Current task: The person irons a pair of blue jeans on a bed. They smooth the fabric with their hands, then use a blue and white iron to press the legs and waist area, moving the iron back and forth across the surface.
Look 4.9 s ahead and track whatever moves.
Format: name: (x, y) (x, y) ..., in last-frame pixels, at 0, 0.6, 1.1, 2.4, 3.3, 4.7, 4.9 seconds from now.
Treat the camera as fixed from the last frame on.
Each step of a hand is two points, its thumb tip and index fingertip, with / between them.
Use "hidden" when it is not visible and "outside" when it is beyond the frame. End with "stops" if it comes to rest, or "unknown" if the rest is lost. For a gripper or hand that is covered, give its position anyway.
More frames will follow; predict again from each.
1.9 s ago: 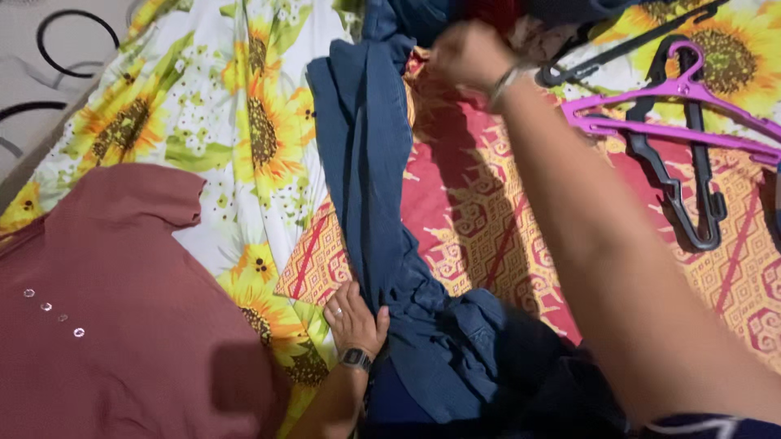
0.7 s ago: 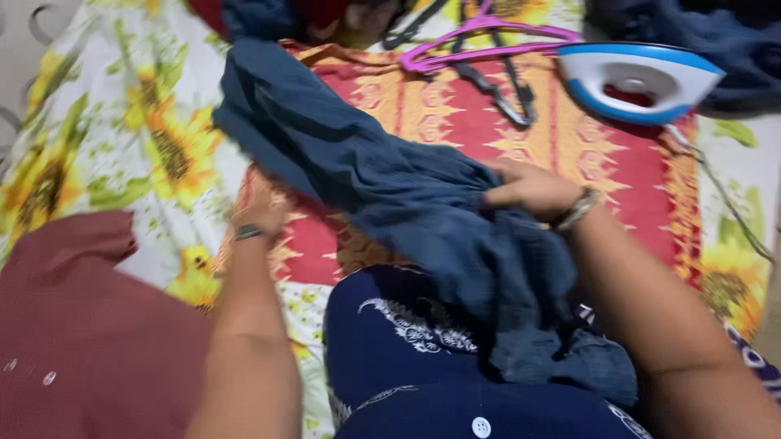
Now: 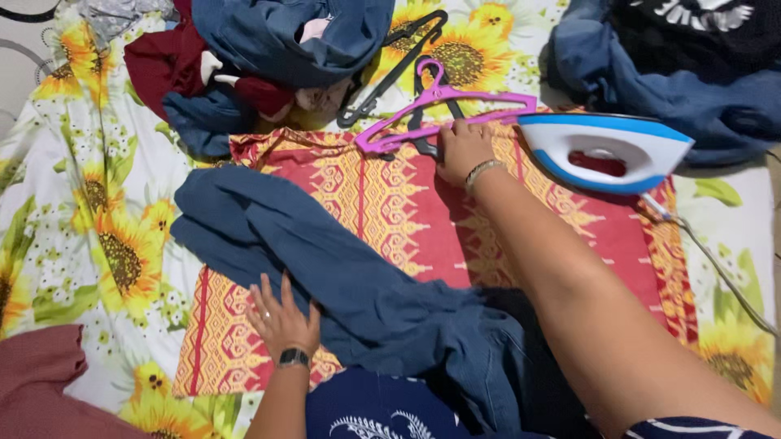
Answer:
blue jeans: (378, 305) (367, 306) (365, 300) (544, 302) (620, 378) outside (662, 417)
pink plastic hanger: (442, 112) (425, 135) hidden hidden hidden hidden hidden
black plastic hanger: (433, 112) (463, 94) hidden hidden hidden hidden hidden
left hand: (318, 296)/(283, 269) (311, 298)/(278, 273) (319, 300)/(284, 275) (405, 342)/(396, 343) outside outside outside/(589, 403)
right hand: (444, 165)/(448, 133) (427, 138)/(416, 113) unknown

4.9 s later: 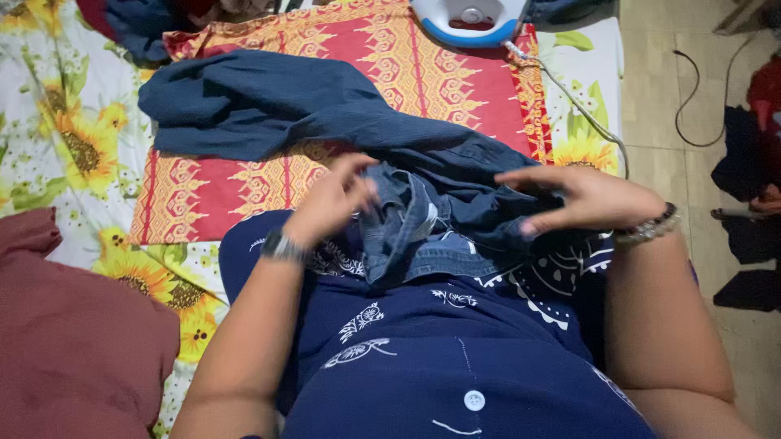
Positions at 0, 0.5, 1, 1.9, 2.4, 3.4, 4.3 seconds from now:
blue jeans: (384, 140) (401, 164) (422, 170) (412, 186) (405, 200) (448, 192) (385, 152)
left hand: (371, 189)/(370, 167) (330, 82)/(334, 91) (406, 189)/(376, 156) (263, 202)/(285, 170) (292, 245)/(273, 224) (346, 261)/(303, 214) (128, 125)/(107, 90)
right hand: (526, 225)/(503, 182) (464, 244)/(459, 230) (466, 194)/(458, 185) (526, 157)/(536, 158) (421, 142)/(399, 134) (578, 38)/(569, 36) (572, 158)/(576, 133)

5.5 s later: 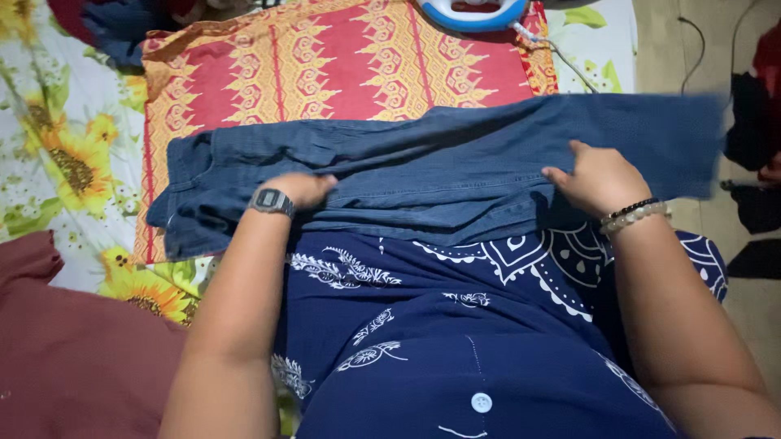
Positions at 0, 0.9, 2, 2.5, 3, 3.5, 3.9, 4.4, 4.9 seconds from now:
blue jeans: (433, 171) (379, 180) (315, 104) (348, 124) (370, 126) (360, 124) (357, 130) (359, 148) (351, 146)
left hand: (336, 177)/(322, 180) (199, 123)/(194, 129) (215, 140)/(229, 127) (252, 149)/(262, 142) (271, 143)/(262, 141) (350, 154)/(349, 145) (343, 150)/(333, 144) (364, 122)/(346, 84) (277, 107)/(252, 85)
right hand: (546, 171)/(577, 142) (542, 104)/(552, 104) (455, 120)/(455, 111) (436, 123)/(433, 103) (505, 92)/(519, 72) (574, 79)/(593, 73) (571, 124)/(599, 106) (387, 115)/(396, 86) (515, 100)/(556, 71)

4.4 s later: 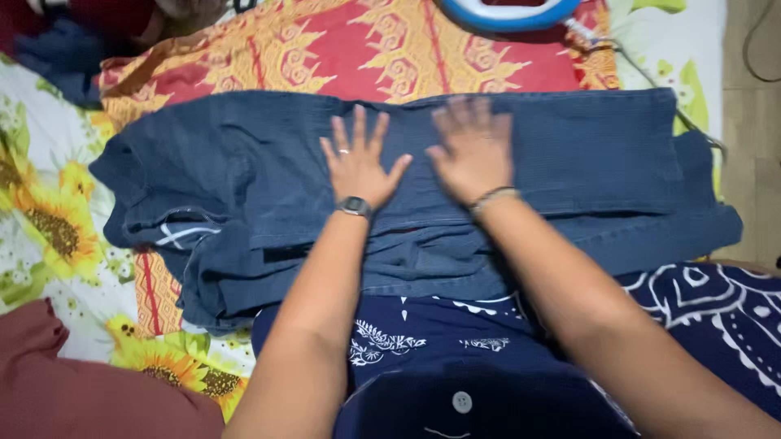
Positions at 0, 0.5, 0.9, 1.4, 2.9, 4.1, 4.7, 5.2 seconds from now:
blue jeans: (403, 195) (384, 194) (375, 193) (371, 191) (358, 174) (323, 168) (323, 171) (323, 164)
left hand: (406, 164)/(381, 120) (300, 151)/(269, 128) (153, 196)/(99, 241) (141, 183)/(85, 199) (259, 209)/(259, 205) (421, 146)/(422, 121) (317, 129)/(279, 114) (453, 159)/(441, 117)
right hand: (436, 157)/(444, 120) (589, 124)/(643, 88) (620, 118)/(631, 118) (510, 113)/(532, 89) (564, 122)/(577, 119) (464, 159)/(478, 109) (501, 101)/(515, 59) (496, 75)/(494, 48)

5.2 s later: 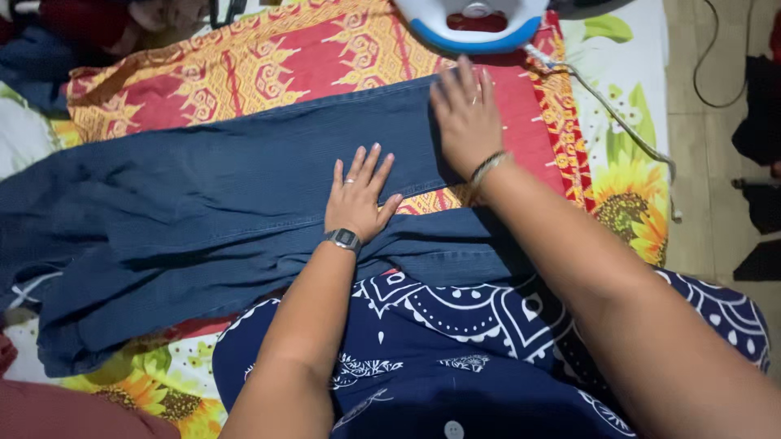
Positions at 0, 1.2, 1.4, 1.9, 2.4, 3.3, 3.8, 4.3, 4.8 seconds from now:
blue jeans: (256, 207) (233, 240) (233, 240) (233, 240) (215, 211) (248, 221) stops
blue and white iron: (471, 21) (485, 167) (470, 142) (440, 142) (407, 105) (406, 139) (384, 122) (485, 162) (472, 113)
left hand: (402, 196)/(389, 153) (405, 212)/(363, 178) (402, 228)/(374, 193) (348, 204)/(337, 177) (353, 203)/(349, 187) (299, 162)/(302, 146) (293, 155)/(296, 139) (395, 174)/(381, 138) (409, 185)/(385, 145)
right hand: (443, 115)/(440, 88) (459, 139)/(479, 120) (448, 104)/(472, 97) (424, 124)/(439, 100) (390, 90)/(404, 63) (391, 149)/(392, 115) (362, 120)/(362, 88) (465, 166)/(469, 133) (464, 89)/(488, 64)

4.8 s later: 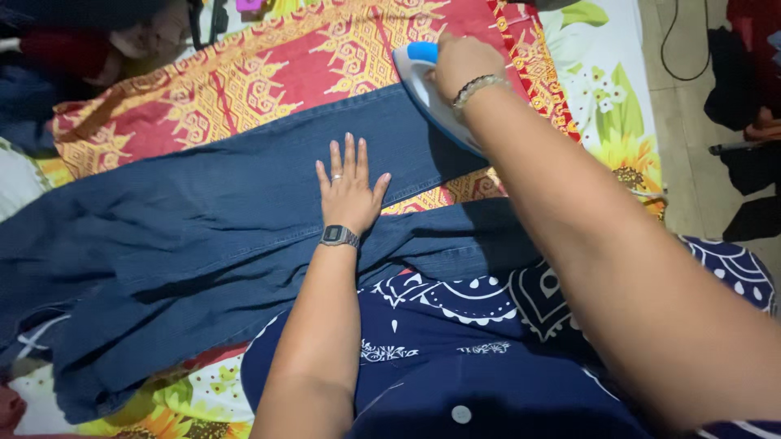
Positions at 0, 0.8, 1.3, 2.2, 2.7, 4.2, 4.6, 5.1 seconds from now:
blue jeans: (256, 232) (256, 232) (256, 232) (256, 232) (256, 232) (259, 232) (266, 230) (277, 205)
blue and white iron: (442, 95) (432, 66) (434, 121) (367, 125) (444, 95) (340, 213) (445, 141) (322, 209)
left hand: (391, 175)/(362, 139) (385, 171)/(341, 135) (394, 178)/(331, 134) (362, 190)/(287, 154) (323, 199)/(273, 168) (283, 255)/(284, 264) (251, 273)/(241, 274) (220, 269)/(223, 266)
right hand: (430, 73)/(450, 46) (415, 37)/(429, 11) (419, 107)/(435, 90) (345, 127)/(347, 102) (422, 99)/(416, 68) (315, 232)/(317, 206) (428, 148)/(422, 115) (297, 235)/(289, 213)

